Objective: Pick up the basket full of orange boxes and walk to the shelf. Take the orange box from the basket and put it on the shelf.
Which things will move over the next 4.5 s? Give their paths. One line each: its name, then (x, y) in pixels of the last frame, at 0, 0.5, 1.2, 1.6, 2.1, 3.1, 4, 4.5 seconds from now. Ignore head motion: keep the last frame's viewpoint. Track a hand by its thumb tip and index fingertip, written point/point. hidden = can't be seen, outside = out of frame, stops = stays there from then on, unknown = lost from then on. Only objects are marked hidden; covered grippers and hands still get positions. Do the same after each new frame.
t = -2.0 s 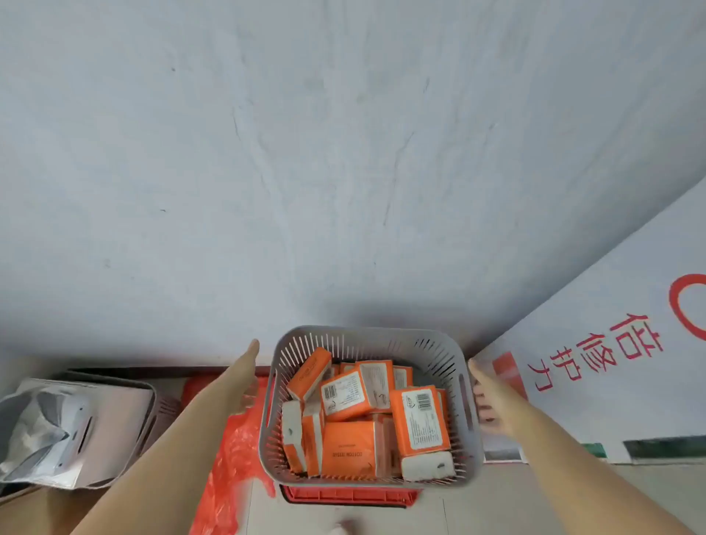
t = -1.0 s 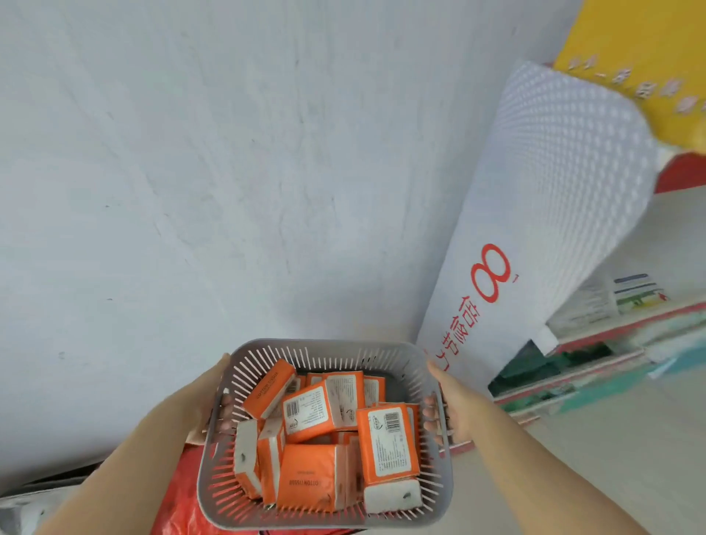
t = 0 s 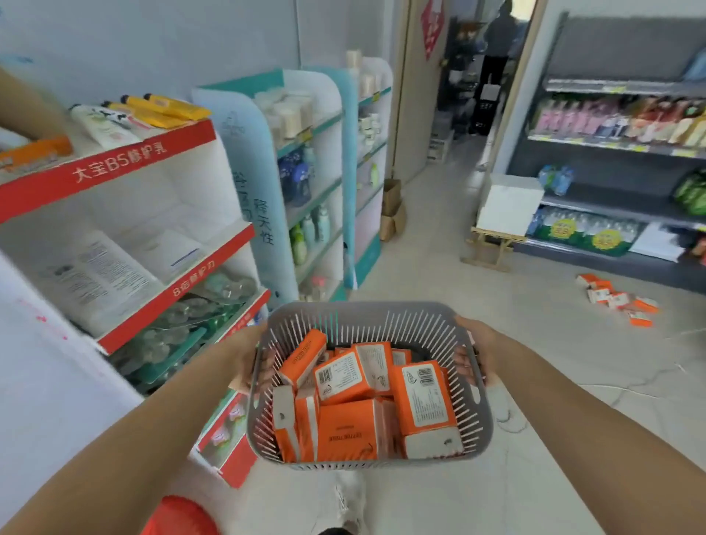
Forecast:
gray plastic basket: (370, 384) (442, 297) (478, 220) (489, 193) (508, 159) (535, 155) (530, 167) (530, 167)
orange tissue pack: (341, 376) (341, 376) (341, 376) (341, 376) (341, 376) (341, 376) (341, 376) (532, 144)
orange tissue pack: (424, 397) (424, 397) (424, 397) (424, 397) (424, 397) (424, 397) (552, 162) (544, 162)
left hand: (278, 315)/(267, 352) (388, 228)/(380, 244) (445, 178)/(436, 188) (460, 156)/(454, 170) (484, 128)/(479, 135) (510, 131)/(510, 133) (519, 145)/(508, 135) (533, 161)/(534, 152)
right hand: (456, 315)/(469, 348) (527, 267)/(529, 284) (541, 203)/(547, 205) (542, 174)/(547, 176) (557, 145)/(557, 148) (566, 143)/(567, 147) (542, 154)/(555, 157) (544, 149)/(550, 165)

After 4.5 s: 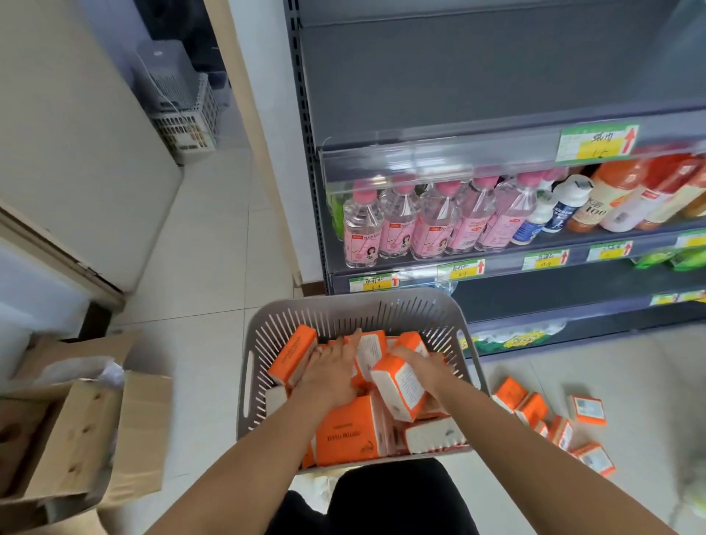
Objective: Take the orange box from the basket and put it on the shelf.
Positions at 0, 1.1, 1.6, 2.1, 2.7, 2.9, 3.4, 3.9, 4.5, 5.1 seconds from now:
orange tissue pack: (344, 364) (309, 318) (310, 76) (370, 8) outside stops
orange tissue pack: (398, 386) (415, 329) (479, 208) (575, 22) outside outside outside outside outside outside
left hand: (367, 383)/(357, 327) (306, 317)/(294, 275) (277, 25)/(262, 2) outside outside outside (379, 22)/outside (374, 35)/outside (334, 18)/outside (246, 241)/(199, 203)
right hand: (384, 350)/(414, 361) (409, 297)/(371, 306) unknown

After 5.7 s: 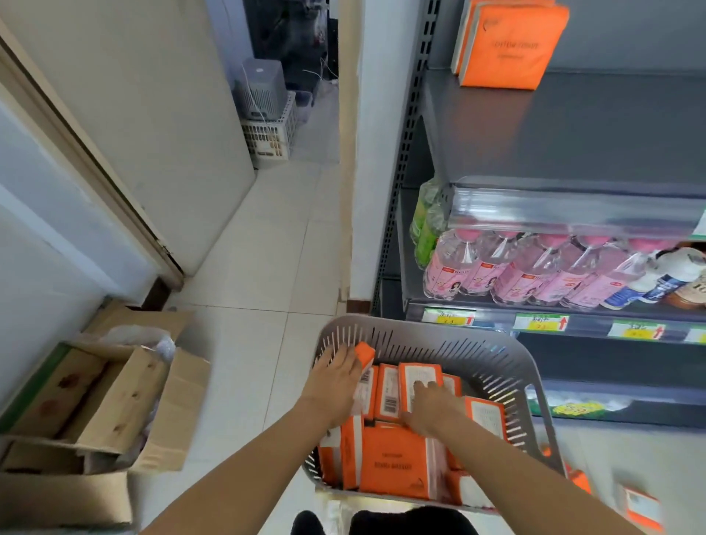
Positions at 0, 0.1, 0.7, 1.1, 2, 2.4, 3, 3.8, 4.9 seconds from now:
orange tissue pack: (359, 359) (360, 357) (371, 370) (364, 372) (422, 358) outside (534, 47) (539, 7) (539, 7)
orange tissue pack: (420, 386) (420, 386) (411, 390) (388, 385) (422, 413) (559, 244) (666, 42) (549, 69) (498, 97)
left hand: (355, 394)/(362, 349) (360, 391)/(363, 346) (361, 377)/(359, 342) (363, 346)/(362, 323) (442, 329)/(410, 314) outside (496, 51)/(483, 47) outside (517, 79)/(472, 28)
right hand: (399, 412)/(416, 387) (399, 413)/(414, 381) (402, 408)/(448, 364) (382, 395)/(402, 396) (450, 407)/(422, 396) (639, 225)/(550, 216) outside/(674, 17) (574, 93)/(618, 39) (545, 77)/(604, 6)

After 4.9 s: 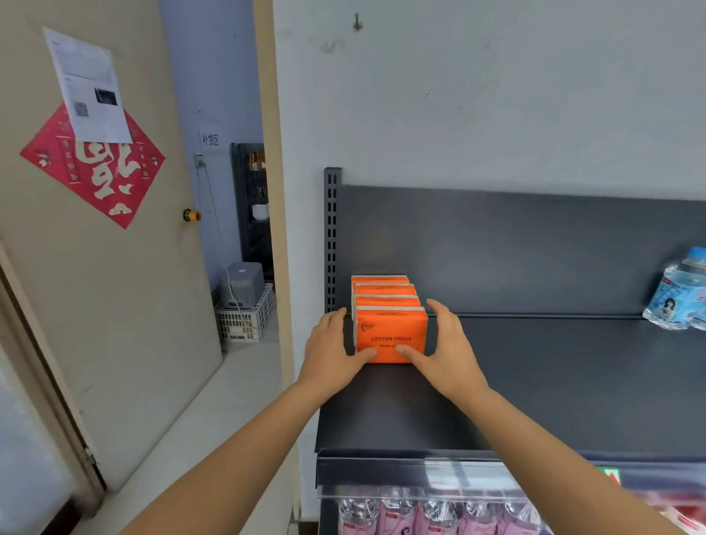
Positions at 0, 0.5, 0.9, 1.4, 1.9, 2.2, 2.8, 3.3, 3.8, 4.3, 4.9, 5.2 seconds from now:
orange tissue pack: outside outside outside outside outside outside outside (305, 420) (362, 341) (389, 348) stops
orange tissue pack: outside outside outside outside outside outside outside (404, 502) (449, 388) (520, 346) (440, 332) (400, 357)
left hand: (378, 345)/(346, 307) (263, 419)/(234, 370) outside/(157, 505) outside outside outside outside (281, 385)/(284, 385) (349, 346)/(359, 322) (381, 353)/(384, 315) (394, 324)/(397, 315) (397, 354)/(398, 334)
right hand: (396, 345)/(428, 299) (265, 413)/(308, 333) outside/(202, 519) outside outside outside outside (413, 491)/(379, 474) (463, 384)/(437, 373) (537, 337)/(515, 338) (442, 371)/(422, 323) (437, 360)/(450, 333)

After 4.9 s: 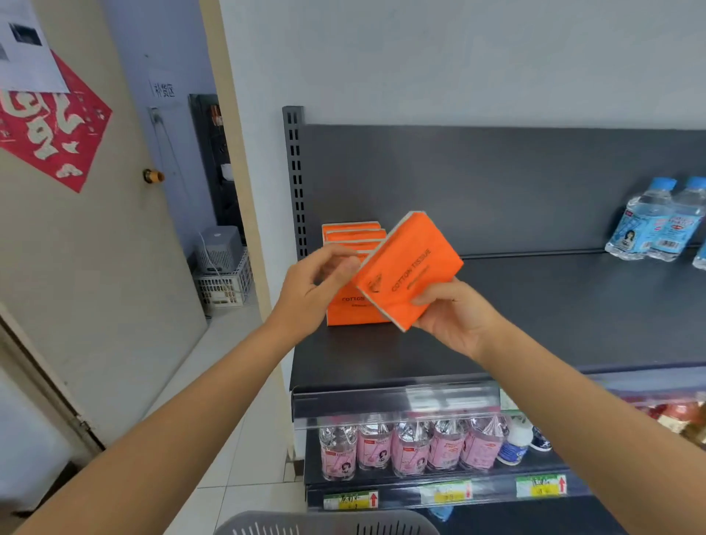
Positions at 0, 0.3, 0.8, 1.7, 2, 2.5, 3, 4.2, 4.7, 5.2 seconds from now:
orange tissue pack: (408, 270) (369, 300) (366, 311) stops
orange tissue pack: outside outside outside outside outside outside outside outside outside (426, 353)
orange tissue pack: hidden hidden hidden hidden hidden hidden hidden outside outside (487, 469)
left hand: (358, 261)/(363, 254) (365, 292)/(366, 274) (364, 301)/(363, 260) (180, 396)/(164, 344) (203, 461)/(185, 397) outside outside outside outside/(317, 527) (436, 322)/(426, 292)
right hand: (409, 305)/(388, 261) (406, 297)/(418, 270) (391, 310)/(408, 273) (330, 334)/(343, 278) (210, 472)/(207, 408) outside outside outside outside (510, 446)/(455, 407)

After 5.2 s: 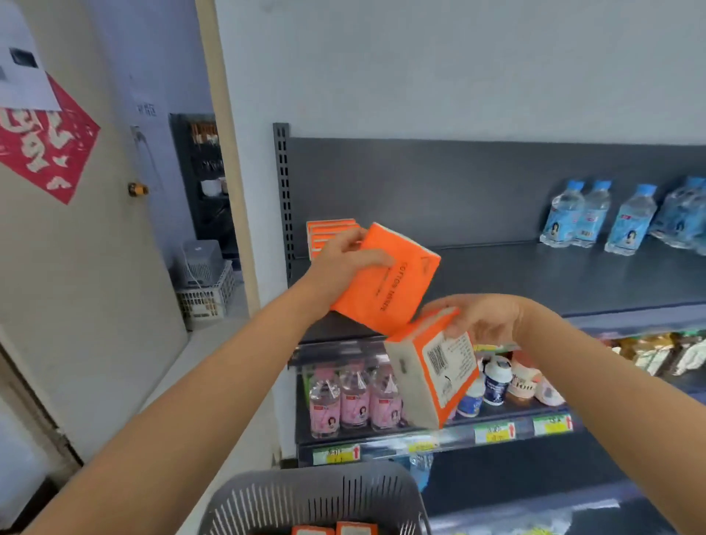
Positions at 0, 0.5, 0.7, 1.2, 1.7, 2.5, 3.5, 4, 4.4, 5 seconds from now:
orange tissue pack: (386, 279) (444, 228) (440, 231) (408, 232) (410, 228) hidden (403, 218) stops
orange tissue pack: (434, 367) (488, 244) (493, 233) (472, 241) (455, 258) (418, 230) (404, 241) (415, 233) (410, 242) (410, 242)
left hand: (394, 265)/(388, 249) (436, 225)/(422, 213) (423, 236)/(412, 230) (403, 249)/(370, 230) (419, 245)/(373, 220) (419, 226)/(399, 211) (398, 247)/(379, 223) (430, 239)/(396, 220) (402, 280)/(358, 238) (244, 518)/(188, 469)
right hand: (444, 342)/(413, 336) (509, 234)/(508, 242) (513, 225)/(515, 234) (482, 250)/(498, 240) (476, 266)/(488, 264) (446, 226)/(436, 228) (420, 248)/(417, 237) (432, 236)/(430, 235) (421, 268)/(444, 247) (316, 520)/(326, 457)

